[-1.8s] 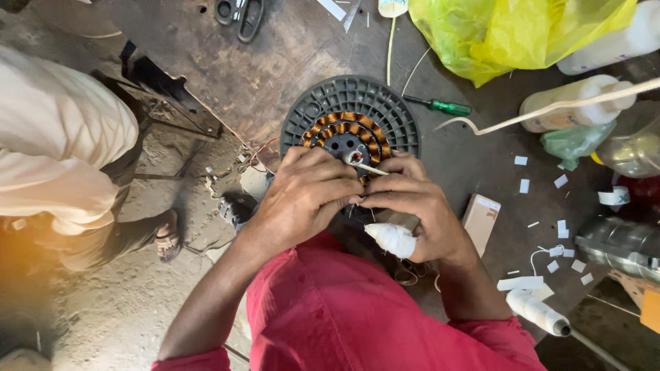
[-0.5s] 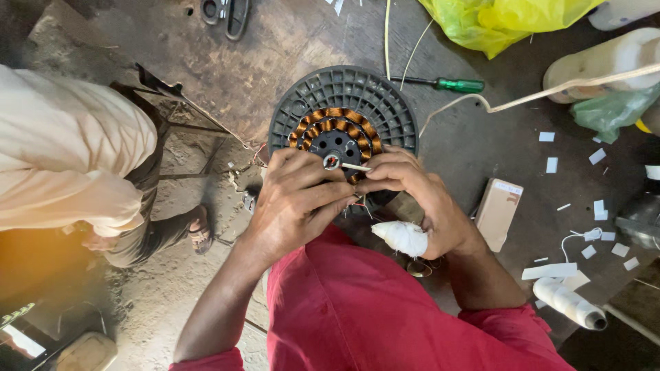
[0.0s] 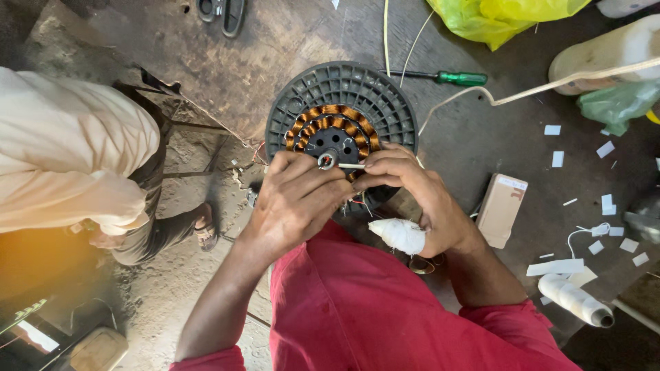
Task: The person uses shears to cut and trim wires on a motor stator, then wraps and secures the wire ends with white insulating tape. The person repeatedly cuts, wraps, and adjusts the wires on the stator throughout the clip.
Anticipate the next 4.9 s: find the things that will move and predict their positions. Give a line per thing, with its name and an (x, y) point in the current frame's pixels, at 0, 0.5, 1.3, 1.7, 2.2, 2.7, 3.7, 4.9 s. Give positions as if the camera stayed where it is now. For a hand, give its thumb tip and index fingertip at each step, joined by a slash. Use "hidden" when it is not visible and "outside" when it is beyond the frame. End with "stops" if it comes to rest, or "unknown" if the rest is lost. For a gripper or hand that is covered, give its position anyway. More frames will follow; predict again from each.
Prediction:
left hand: (347, 198)/(349, 187) (332, 197)/(347, 179) (335, 198)/(346, 178) (334, 197)/(344, 178) (334, 197)/(343, 175) (330, 196)/(343, 176) (332, 196)/(344, 170) (334, 179)/(344, 166)
right hand: (376, 230)/(370, 169) (379, 234)/(360, 197) (374, 231)/(359, 194) (371, 229)/(357, 191) (372, 225)/(362, 181) (372, 221)/(365, 186) (368, 233)/(351, 185) (368, 215)/(355, 184)

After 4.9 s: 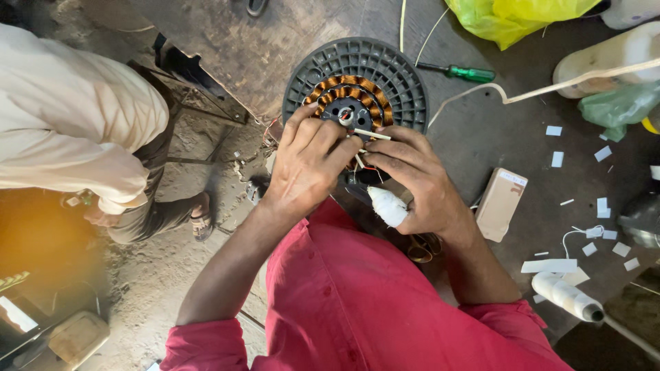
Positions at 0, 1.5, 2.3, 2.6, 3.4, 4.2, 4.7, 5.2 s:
left hand: (347, 152)/(358, 139) (334, 156)/(339, 144) (333, 151)/(339, 139) (335, 151)/(337, 143) (343, 163)/(350, 152) (348, 162)/(355, 150) (345, 165)/(351, 151) (338, 157)/(345, 145)
right hand: (378, 191)/(368, 157) (354, 201)/(354, 170) (346, 189)/(348, 156) (347, 190)/(348, 159) (366, 179)/(370, 153) (368, 180)/(371, 153) (368, 184)/(370, 156) (359, 194)/(359, 158)

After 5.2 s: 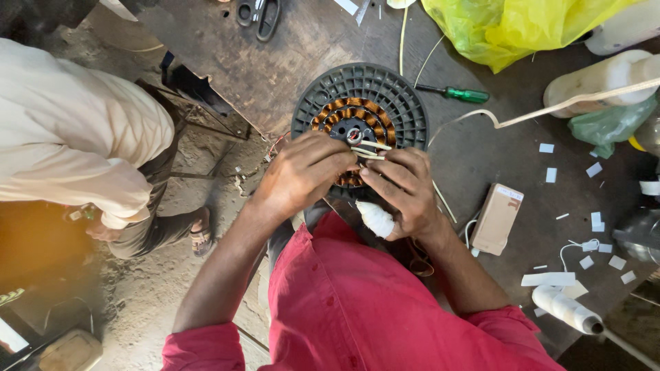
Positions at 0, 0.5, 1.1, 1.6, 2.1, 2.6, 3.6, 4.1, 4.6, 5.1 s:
left hand: (344, 170)/(351, 159) (344, 171)/(352, 166) (343, 180)/(353, 174) (347, 183)/(359, 173) (347, 179)/(358, 169) (347, 181)/(359, 164) (349, 177)/(357, 165) (347, 179)/(357, 165) (350, 177)/(360, 165) (353, 180)/(361, 171)
right hand: (363, 207)/(364, 172) (368, 221)/(361, 177) (374, 227)/(365, 184) (377, 231)/(362, 188) (378, 234)/(362, 191) (369, 227)/(361, 184) (369, 221)/(362, 183) (372, 232)/(363, 181) (368, 223)/(361, 181) (377, 233)/(363, 184)

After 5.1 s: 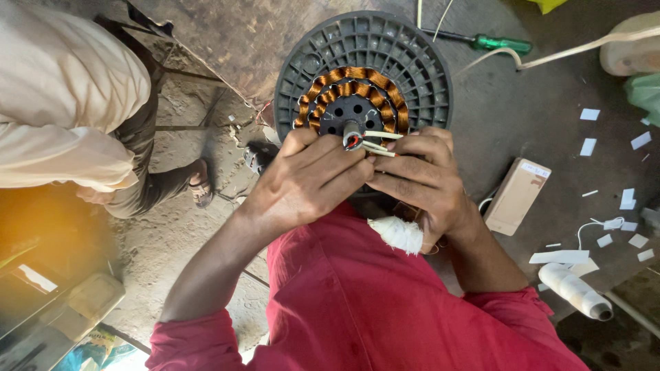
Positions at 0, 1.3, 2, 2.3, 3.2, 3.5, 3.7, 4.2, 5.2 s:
copper-wound motor stator with sleeved lead wires: (352, 122) (346, 116) (331, 120) (325, 123) (355, 108) (354, 108) (355, 109) (351, 112) (357, 112)
left hand: (356, 174)/(366, 164) (331, 130)/(326, 124) (322, 126)/(320, 114) (336, 171)/(345, 159) (362, 161)/(373, 147) (383, 170)/(384, 154) (390, 168)/(378, 163) (365, 174)/(358, 169) (364, 182)/(367, 172)
right hand: (383, 236)/(368, 178) (345, 221)/(345, 157) (340, 204)/(337, 156) (375, 204)/(387, 164) (394, 180)/(399, 160) (399, 193)/(404, 168) (405, 192)/(410, 161) (405, 204)/(402, 164) (401, 217)/(397, 160)

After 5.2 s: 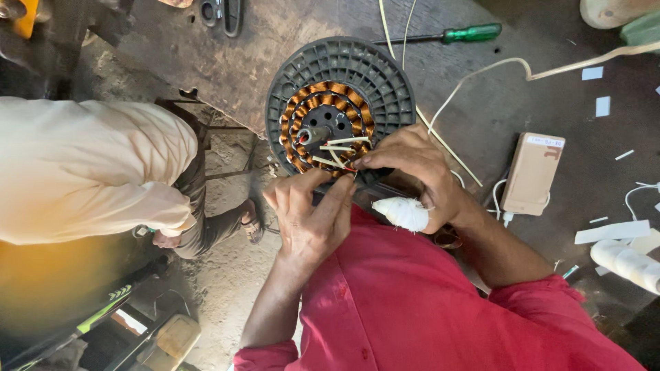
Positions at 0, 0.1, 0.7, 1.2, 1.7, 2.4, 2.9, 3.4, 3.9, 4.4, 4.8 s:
left hand: (352, 187)/(348, 178) (353, 187)/(348, 177) (353, 183)/(354, 177) (358, 181)/(351, 178) (360, 178)/(354, 173) (351, 180)/(357, 174) (336, 186)/(348, 171) (336, 187)/(348, 171) (329, 179)/(336, 169) (338, 186)/(346, 176) (333, 187)/(342, 177)
right hand: (388, 213)/(370, 162) (388, 212)/(370, 160) (389, 217)/(368, 167) (388, 216)/(370, 168) (390, 213)/(370, 165) (392, 210)/(380, 155) (390, 210)/(380, 156) (390, 214)/(376, 163) (386, 227)/(365, 175) (384, 225)/(365, 181) (390, 230)/(362, 181)

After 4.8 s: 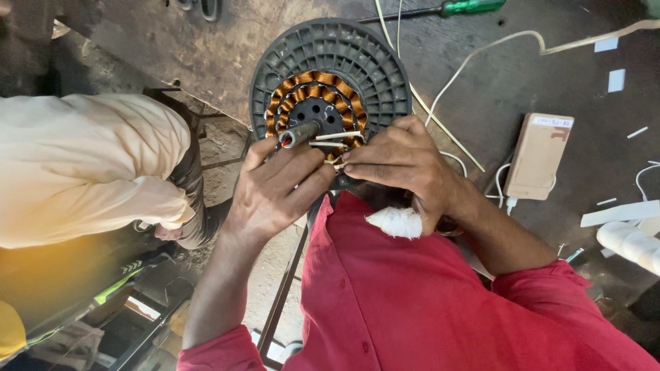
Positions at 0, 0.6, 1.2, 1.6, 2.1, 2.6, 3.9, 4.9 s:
copper-wound motor stator with sleeved lead wires: (316, 121) (315, 119) (305, 117) (312, 122) (309, 115) (302, 116) (282, 136) (273, 154)
left hand: (322, 178)/(330, 168) (319, 175)/(329, 158) (323, 172)/(329, 149) (362, 181)/(262, 124) (356, 154)/(267, 105) (353, 155)/(267, 102) (258, 100)/(265, 106) (266, 130)/(254, 123)
right hand: (383, 221)/(351, 171) (388, 230)/(354, 173) (388, 208)/(363, 162) (398, 165)/(402, 108) (352, 192)/(393, 122) (343, 190)/(385, 112) (337, 148)/(333, 120) (318, 192)/(308, 150)

